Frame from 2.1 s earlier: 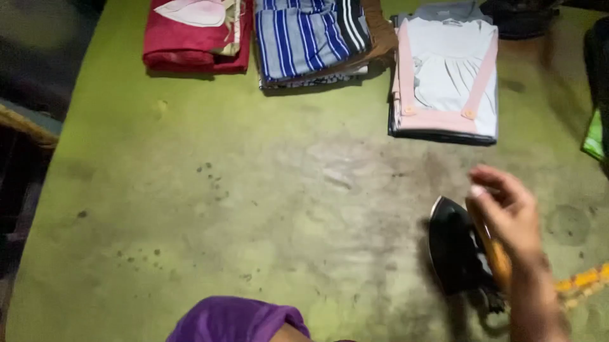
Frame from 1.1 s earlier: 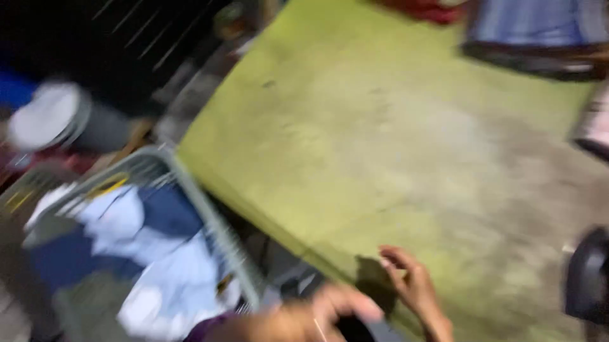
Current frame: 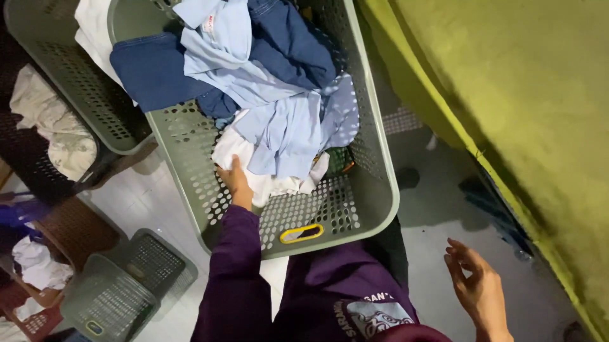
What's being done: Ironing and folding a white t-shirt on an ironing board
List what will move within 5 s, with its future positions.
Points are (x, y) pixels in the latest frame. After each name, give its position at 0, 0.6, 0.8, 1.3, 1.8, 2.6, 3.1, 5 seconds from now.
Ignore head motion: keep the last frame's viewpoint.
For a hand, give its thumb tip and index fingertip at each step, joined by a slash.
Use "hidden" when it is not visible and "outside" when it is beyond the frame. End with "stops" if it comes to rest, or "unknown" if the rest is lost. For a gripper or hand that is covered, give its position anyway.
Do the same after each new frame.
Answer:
white t-shirt with black lettering: (249, 171) (259, 204) (416, 212) outside outside outside outside outside
left hand: (235, 157)/(218, 164) (225, 179)/(240, 163) (376, 236)/(371, 171) (508, 325)/(523, 267) outside outside outside outside
right hand: (447, 258)/(447, 243) (355, 274)/(376, 218) (381, 246)/(389, 222) outside outside outside outside unknown

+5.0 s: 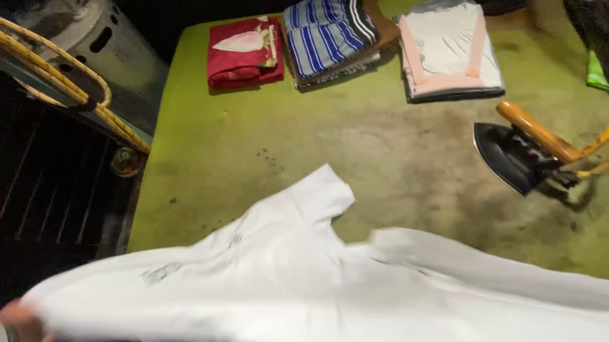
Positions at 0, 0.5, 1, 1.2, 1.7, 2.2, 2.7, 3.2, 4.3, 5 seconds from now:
white t-shirt with black lettering: (304, 280) (385, 197) (328, 110) (336, 162) (331, 210) (330, 207) (331, 195) (328, 214) (339, 211) (331, 207)
left hand: (95, 294)/(85, 276) (126, 133)/(142, 142) (73, 149)/(87, 184) (152, 224)/(157, 237) (201, 286)/(203, 295) (193, 220)/(190, 218) (215, 158)/(220, 165) (189, 241)/(187, 264) (229, 152)/(222, 156) (285, 140)/(285, 137)

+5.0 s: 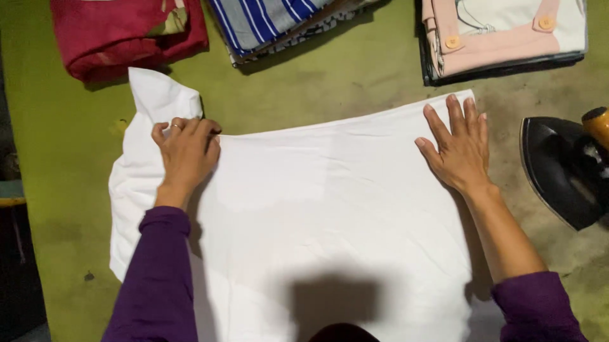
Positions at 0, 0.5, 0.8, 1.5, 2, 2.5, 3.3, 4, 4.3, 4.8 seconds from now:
white t-shirt with black lettering: (309, 228) (311, 229) (311, 233) (302, 238) (292, 242) (285, 245) (292, 276) (306, 259) (322, 262) (329, 245)
black iron with wooden handle: (568, 166) (580, 154) (484, 180) (347, 141) (254, 163) (181, 197) (285, 230) (391, 237) (234, 271) (228, 298)
left hand: (220, 141)/(219, 135) (265, 170)/(266, 145) (142, 183)/(130, 179) (145, 180)/(146, 190) (138, 180)/(142, 182) (136, 189)/(135, 182) (113, 277)/(100, 270) (152, 323)/(154, 326) (156, 327)/(157, 329) outside
right hand: (420, 143)/(428, 110) outside (513, 170)/(526, 144) (362, 142)/(375, 127) (267, 152)/(270, 142) (186, 189)/(189, 179) (293, 219)/(285, 195) (401, 233)/(417, 215) (236, 264)/(234, 243) (218, 288)/(220, 280)

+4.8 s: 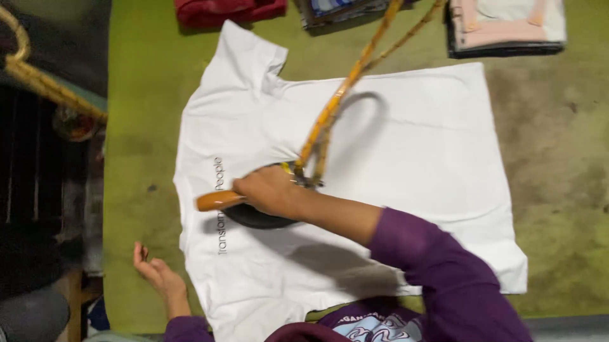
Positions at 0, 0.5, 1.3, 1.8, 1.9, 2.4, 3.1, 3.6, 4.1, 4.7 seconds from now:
white t-shirt with black lettering: (343, 185) (343, 185) (347, 192) (338, 185) (331, 188) (340, 185) (362, 174) (356, 184) (362, 185) (362, 185)
black iron with wooden handle: (255, 199) (601, 208) outside outside (606, 200) (607, 336) (416, 319) (250, 286) (334, 291) outside
left hand: (153, 264)/(138, 246) (214, 247)/(199, 231) (475, 316)/(493, 310) (484, 324)/(493, 330) (475, 321)/(491, 320) (331, 291)/(330, 286) outside outside (208, 325)/(207, 318) (230, 246)/(207, 233)
right hand: (246, 195)/(247, 191) (521, 181)/(532, 174) (520, 151)/(527, 143) (485, 157)/(502, 145) (483, 158)/(501, 148) (505, 304)/(493, 284) (369, 269)/(374, 247) (224, 278)/(238, 260) (318, 260)/(323, 239) (607, 201)/(608, 201)

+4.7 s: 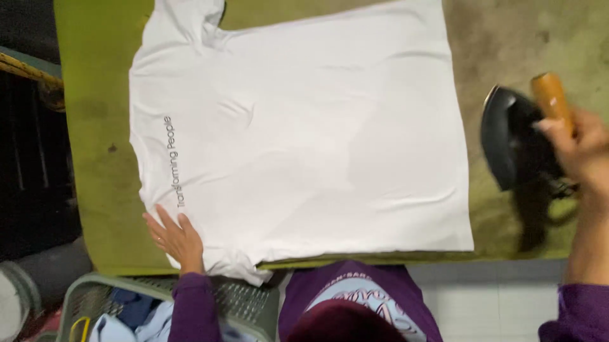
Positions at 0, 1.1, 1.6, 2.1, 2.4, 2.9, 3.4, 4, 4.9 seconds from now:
white t-shirt with black lettering: (304, 143) (313, 139) (318, 144) (324, 114) (312, 108) (316, 115) (319, 115) (305, 117) (316, 110)
black iron with wooden handle: (523, 138) hidden (515, 115) stops
left hand: (182, 213)/(159, 204) (190, 265)/(192, 263) (187, 297)/(192, 276) (79, 154)/(60, 138) (148, 195)/(149, 194) (153, 222)/(154, 222) (142, 227)/(145, 226) (181, 197)/(166, 184) (190, 101)/(185, 104)
right hand: (547, 119)/(553, 118) (469, 233)/(453, 214) (480, 239)/(464, 223) (502, 131)/(490, 128) (481, 143)/(497, 120) (482, 147)/(484, 132) (464, 155)/(467, 138) (408, 152)/(421, 119) (238, 126)/(250, 129)

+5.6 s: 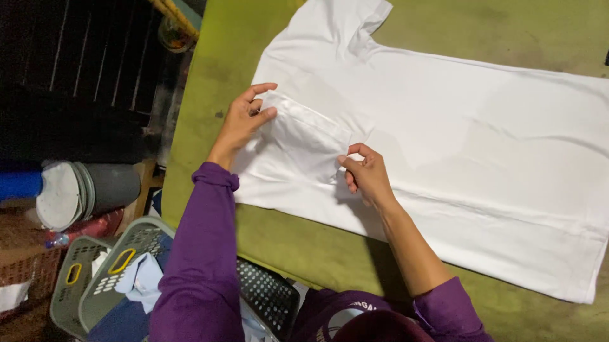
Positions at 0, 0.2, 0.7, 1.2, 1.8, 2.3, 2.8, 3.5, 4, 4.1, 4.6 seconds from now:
white t-shirt with black lettering: (419, 157) (405, 159) (400, 153) (406, 154) (401, 151) (400, 149) (414, 140) (414, 140) (411, 134) (403, 132) (395, 142)
black iron with wooden handle: outside outside outside outside outside outside outside outside (547, 223) (512, 214) (270, 172)
left hand: (273, 110)/(268, 87) (250, 147)/(244, 129) (244, 165)/(245, 158) (259, 136)/(249, 118) (254, 129)/(245, 111) (255, 127)/(243, 110) (329, 181)/(321, 152) (298, 186)/(274, 165) (234, 191)/(221, 183) (235, 190)/(224, 179) (235, 190)/(220, 174)
right hand: (340, 157)/(343, 155) (333, 175)/(332, 170) (327, 210)/(327, 203) (325, 191)/(327, 192) (331, 180)/(341, 179) (304, 198)/(312, 165) (409, 214)/(417, 185) outside unknown

